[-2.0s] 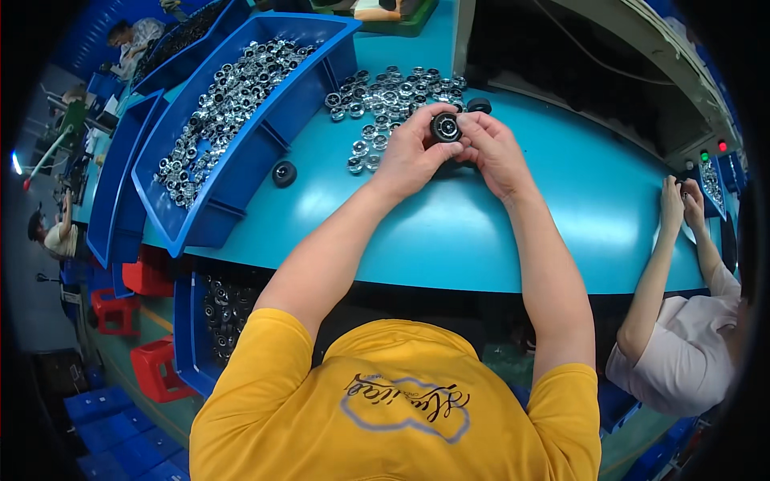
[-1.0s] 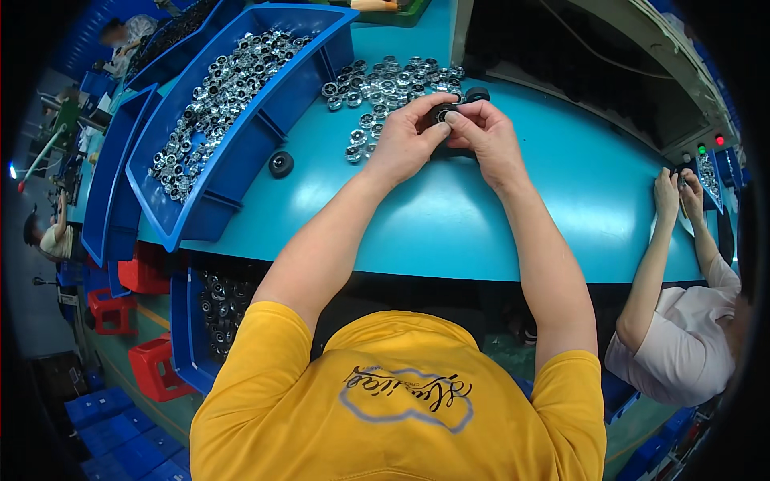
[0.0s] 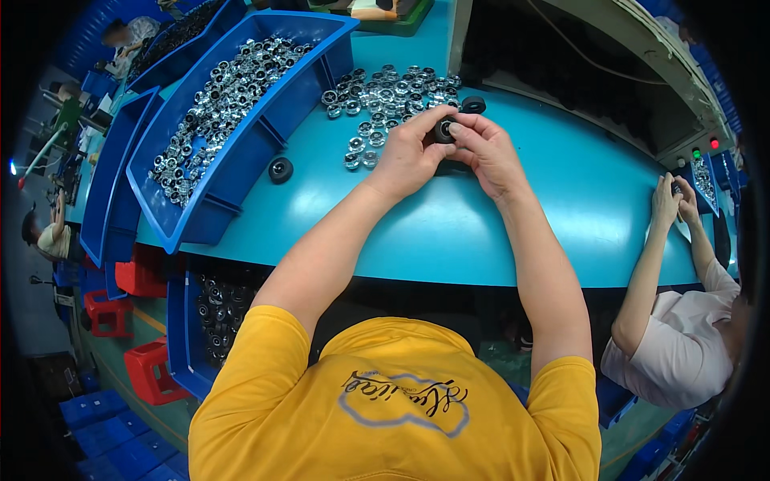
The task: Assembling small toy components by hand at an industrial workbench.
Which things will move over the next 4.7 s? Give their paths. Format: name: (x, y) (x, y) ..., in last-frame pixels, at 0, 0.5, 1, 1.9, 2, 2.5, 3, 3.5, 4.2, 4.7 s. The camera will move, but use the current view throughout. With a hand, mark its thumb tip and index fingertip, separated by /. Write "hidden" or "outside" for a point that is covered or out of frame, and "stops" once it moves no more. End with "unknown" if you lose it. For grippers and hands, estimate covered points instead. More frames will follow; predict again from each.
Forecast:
black toy wheel with chrome hub: (445, 130) (448, 139) (443, 125) (442, 119) (444, 119) (438, 117) (360, 112) (336, 127) (304, 146) (304, 146)
black rubber toy tire: (473, 106) (473, 106) (473, 106) (473, 106) (473, 106) (473, 106) (473, 106) (479, 109) (453, 114) (448, 112)
left hand: (448, 149)/(453, 114) (446, 151)/(456, 122) (455, 139)/(450, 112) (437, 117)/(450, 101) (443, 119)/(454, 105) (412, 104)/(451, 128) (372, 119)/(358, 110) (341, 140)/(336, 117) (444, 122)/(452, 131) (441, 118)/(449, 125)
right hand: (454, 127)/(449, 120) (451, 132)/(449, 125) (462, 117)/(451, 112) (457, 120)/(451, 106) (457, 122)/(453, 106) (441, 133)/(448, 108) (509, 103)/(509, 101) (480, 117)/(485, 100) (466, 116)/(460, 113) (464, 118)/(457, 113)

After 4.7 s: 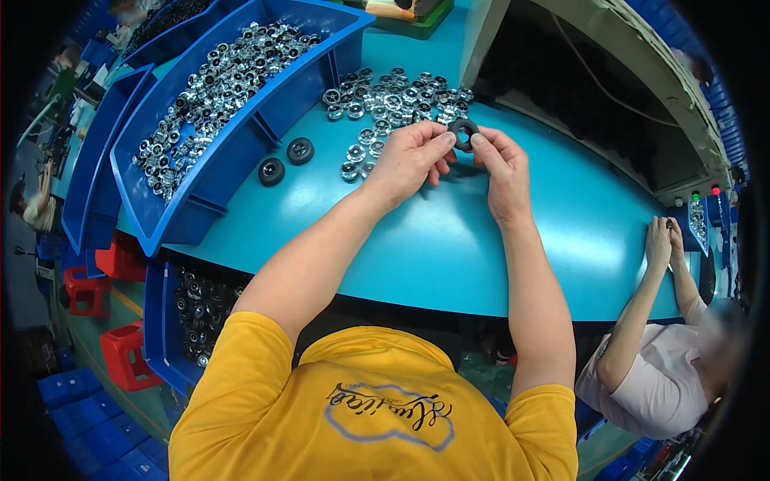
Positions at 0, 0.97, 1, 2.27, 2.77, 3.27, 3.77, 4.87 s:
black rubber toy tire: (463, 135) (456, 138) (456, 138) (476, 141) (472, 149) (471, 151) (460, 140) (461, 141)
left hand: (451, 137)/(458, 144) (462, 161)/(452, 145) (461, 162)/(452, 145) (475, 160)/(460, 121) (478, 172)/(463, 134) (480, 172)/(468, 132) (443, 128)/(471, 132) (446, 129)/(469, 137)
right hand: (475, 139)/(467, 131) (474, 140)/(464, 143) (473, 142)/(462, 146) (495, 134)/(475, 143) (492, 135)/(470, 146) (491, 130)/(463, 146) (454, 158)/(452, 148) (452, 161)/(459, 152)

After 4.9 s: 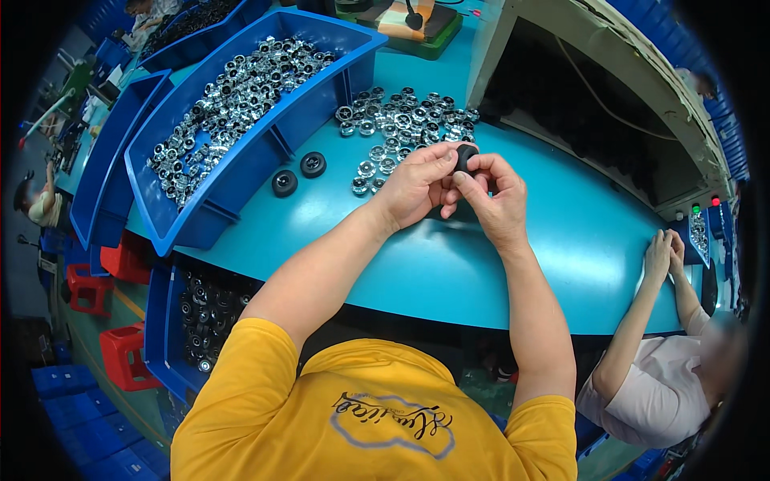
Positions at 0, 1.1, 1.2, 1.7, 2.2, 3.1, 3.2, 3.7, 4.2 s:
left hand: (452, 147)/(474, 155) (465, 163)/(470, 164) (465, 164)/(470, 165) (464, 162)/(473, 165) (461, 159)/(467, 159) (458, 162)/(466, 167) (456, 161)/(467, 167) (452, 151)/(466, 166) (457, 155)/(466, 169)
right hand: (457, 178)/(464, 169) (491, 152)/(478, 167) (490, 152)/(478, 167) (489, 151)/(478, 166) (481, 153)/(478, 148) (462, 172)/(472, 171) (466, 169)/(473, 168) (492, 152)/(471, 166) (488, 153)/(467, 168)

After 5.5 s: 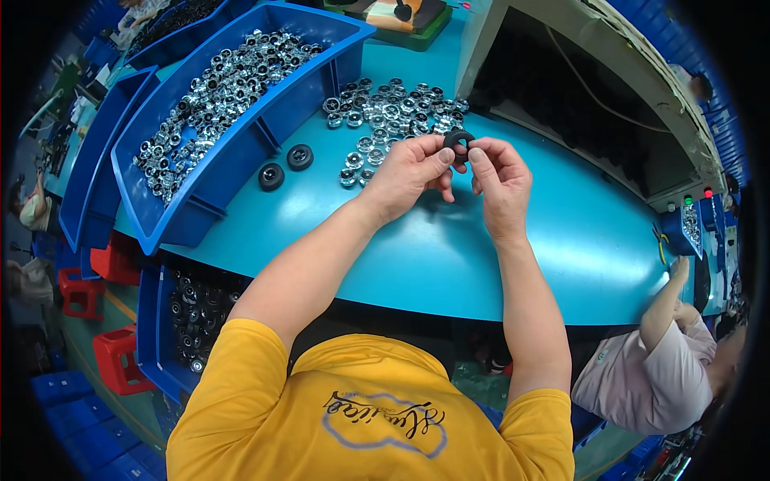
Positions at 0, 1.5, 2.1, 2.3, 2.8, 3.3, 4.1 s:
left hand: (455, 153)/(467, 153) (450, 147)/(462, 159) (442, 139)/(465, 154) (444, 140)/(466, 155) (442, 138)/(465, 151) (444, 141)/(464, 134) (467, 180)/(468, 145)
right hand: (473, 151)/(472, 147) (457, 165)/(457, 134) (458, 165)/(468, 147) (458, 165)/(468, 147) (456, 166)/(463, 143) (457, 168)/(461, 140) (466, 168)/(464, 139)

